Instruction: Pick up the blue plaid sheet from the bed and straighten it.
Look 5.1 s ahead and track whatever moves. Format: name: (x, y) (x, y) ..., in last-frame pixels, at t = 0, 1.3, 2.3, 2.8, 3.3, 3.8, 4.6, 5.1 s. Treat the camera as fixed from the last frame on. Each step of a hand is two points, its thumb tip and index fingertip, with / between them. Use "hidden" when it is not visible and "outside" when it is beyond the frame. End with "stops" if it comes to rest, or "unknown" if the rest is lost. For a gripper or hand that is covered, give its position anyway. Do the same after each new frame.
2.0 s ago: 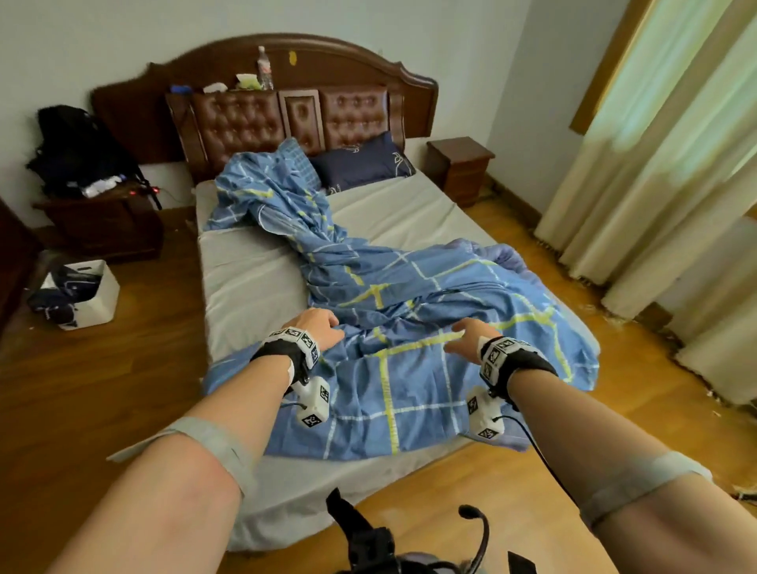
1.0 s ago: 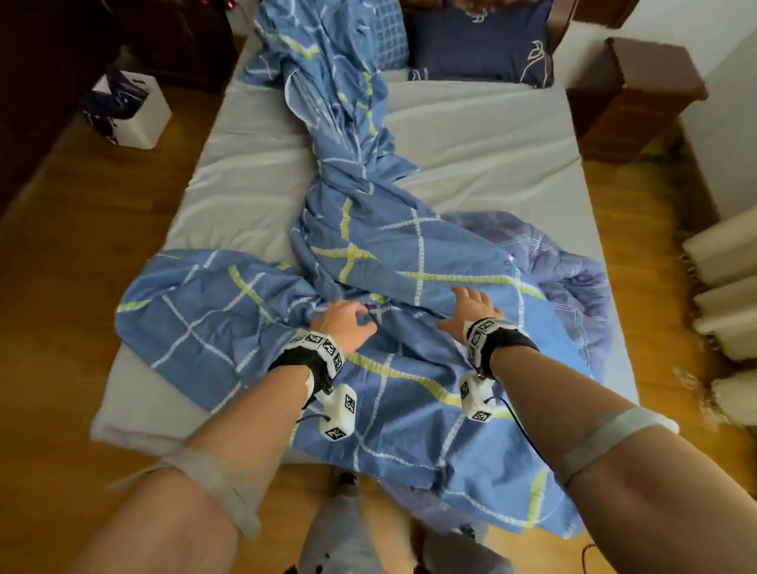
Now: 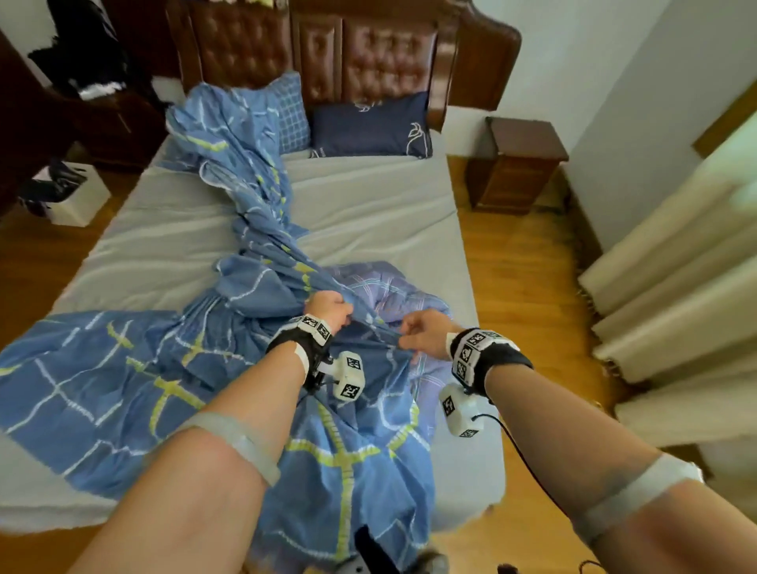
blue plaid sheet: (266, 337) (385, 300) (410, 217) (433, 196) (444, 144) (433, 151) (430, 164) (368, 195)
left hand: (351, 312)/(346, 319) (508, 271)/(510, 285) (492, 215)/(489, 217) (475, 162)/(438, 175) (458, 148)/(462, 146) (490, 169)/(463, 175) (446, 151)/(439, 159) (369, 164)/(364, 171)
right hand: (402, 345)/(405, 341) (440, 278)/(456, 284) (430, 196)/(434, 214) (446, 167)/(461, 164) (413, 151)/(426, 160) (415, 156)/(420, 163) (421, 149)/(427, 148) (353, 161)/(352, 165)

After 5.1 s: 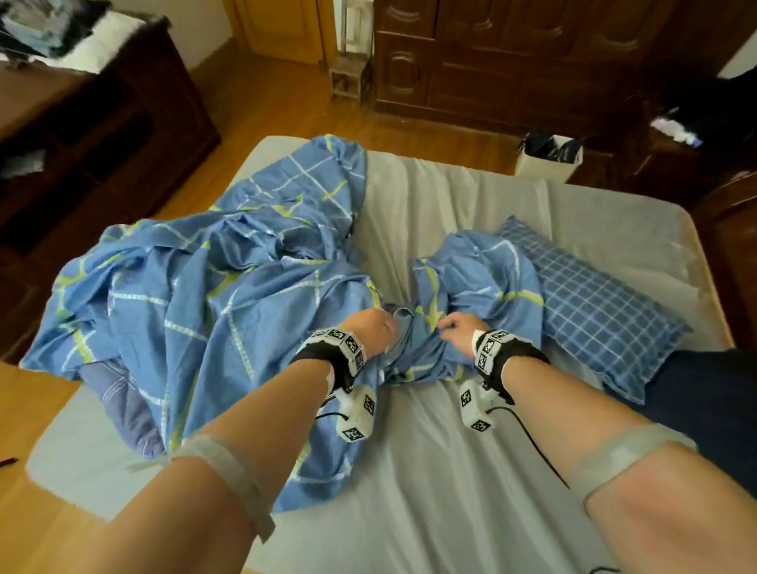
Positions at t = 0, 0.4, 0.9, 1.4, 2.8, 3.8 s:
blue plaid sheet: (278, 302) (298, 313) (329, 306) (290, 299) (180, 381) (424, 411)
left hand: (384, 336)/(389, 335) (387, 348)/(359, 327) (420, 324)/(416, 320) (421, 327)/(410, 338) (380, 394)/(365, 363) (661, 546)/(630, 507)
right hand: (442, 336)/(436, 335) (425, 337)/(409, 315) (479, 379)/(482, 379) (451, 334)/(456, 346) (532, 348)/(541, 348) (670, 549)/(652, 530)

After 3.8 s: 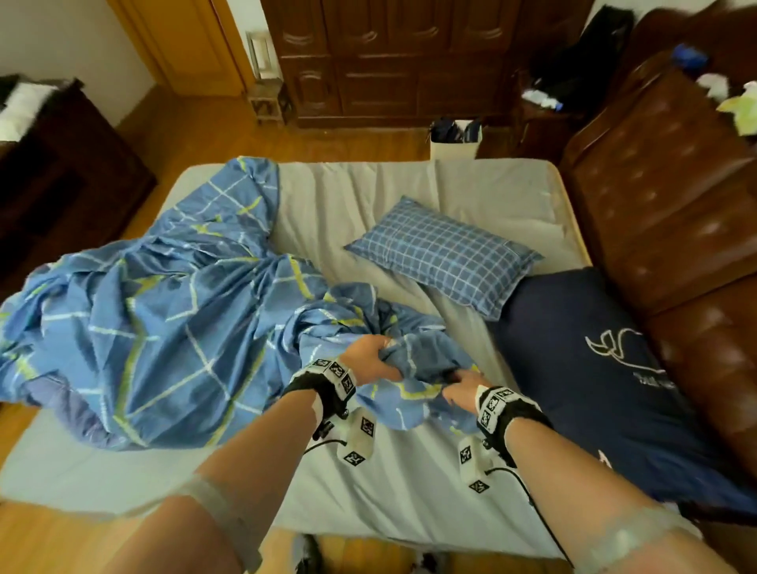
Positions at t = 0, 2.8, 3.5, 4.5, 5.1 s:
blue plaid sheet: (225, 320) (287, 337) (287, 321) (242, 277) (237, 320)
left hand: (403, 378)/(394, 364) (420, 364)/(410, 357) (368, 314)/(357, 292) (313, 185)/(299, 205) (329, 356)/(298, 382)
right hand: (447, 394)/(446, 390) (533, 349)/(541, 347) (393, 317)/(396, 298) (393, 209)/(397, 206) (425, 351)/(428, 336)

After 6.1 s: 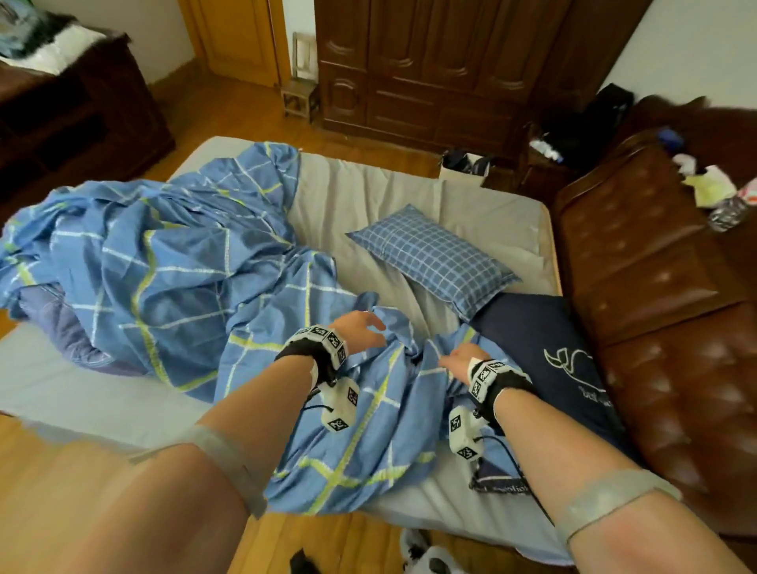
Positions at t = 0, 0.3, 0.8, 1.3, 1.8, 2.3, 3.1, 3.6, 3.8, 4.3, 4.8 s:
blue plaid sheet: (242, 290) (303, 289) (341, 327) (304, 289) (296, 272) (277, 295) (244, 286) stops
left hand: (381, 341)/(384, 329) (429, 338)/(426, 330) (453, 363)/(432, 345) (468, 293)/(456, 283) (519, 271)/(500, 277) (509, 364)/(501, 357) (212, 361)/(212, 357) outside outside outside outside
right hand: (440, 360)/(452, 373) (479, 351)/(491, 353) (513, 376)/(509, 380) (537, 294)/(530, 298) (560, 249)/(589, 240) (528, 326)/(520, 328) (308, 335)/(312, 337) (28, 357)/(49, 335) outside outside outside

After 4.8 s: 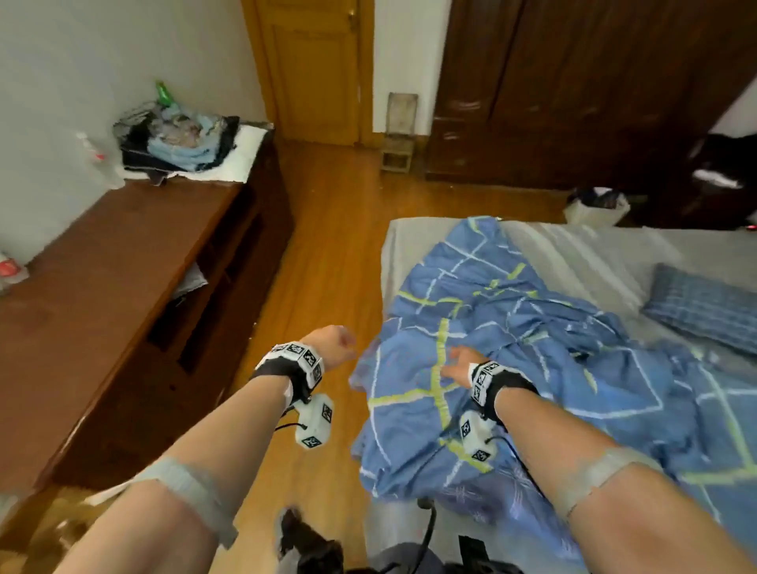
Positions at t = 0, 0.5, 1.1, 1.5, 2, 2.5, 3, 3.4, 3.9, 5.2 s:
blue plaid sheet: (550, 361) (550, 361) (540, 378) (544, 386) (548, 443) (571, 414) (571, 414) (571, 414) (571, 414) (490, 261)
left hand: (356, 352)/(354, 341) (469, 358)/(478, 346) (458, 385)/(482, 384) (472, 351)/(463, 352) (443, 488)/(437, 473) (451, 340)/(466, 340) (443, 192)/(449, 197) (430, 150)/(435, 152) (462, 126)/(466, 132) (498, 208)/(498, 214)
right hand: (442, 374)/(449, 359) (530, 448)/(543, 453) (474, 435)/(495, 465) (504, 460)/(489, 473) outside (467, 434)/(461, 438) (452, 244)/(460, 259) (443, 185)/(466, 195) (458, 149)/(470, 165) (476, 232)/(474, 240)

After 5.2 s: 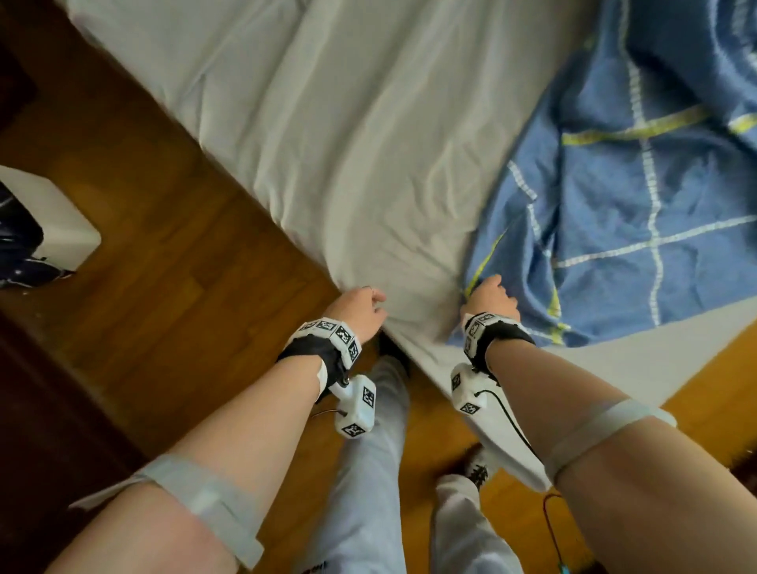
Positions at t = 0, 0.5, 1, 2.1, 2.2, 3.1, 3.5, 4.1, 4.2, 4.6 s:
blue plaid sheet: (639, 178) outside hidden hidden hidden hidden hidden hidden hidden hidden
left hand: (380, 306)/(382, 296) (546, 374)/(608, 297) unknown
right hand: (467, 302)/(489, 291) (689, 445)/(672, 419) unknown

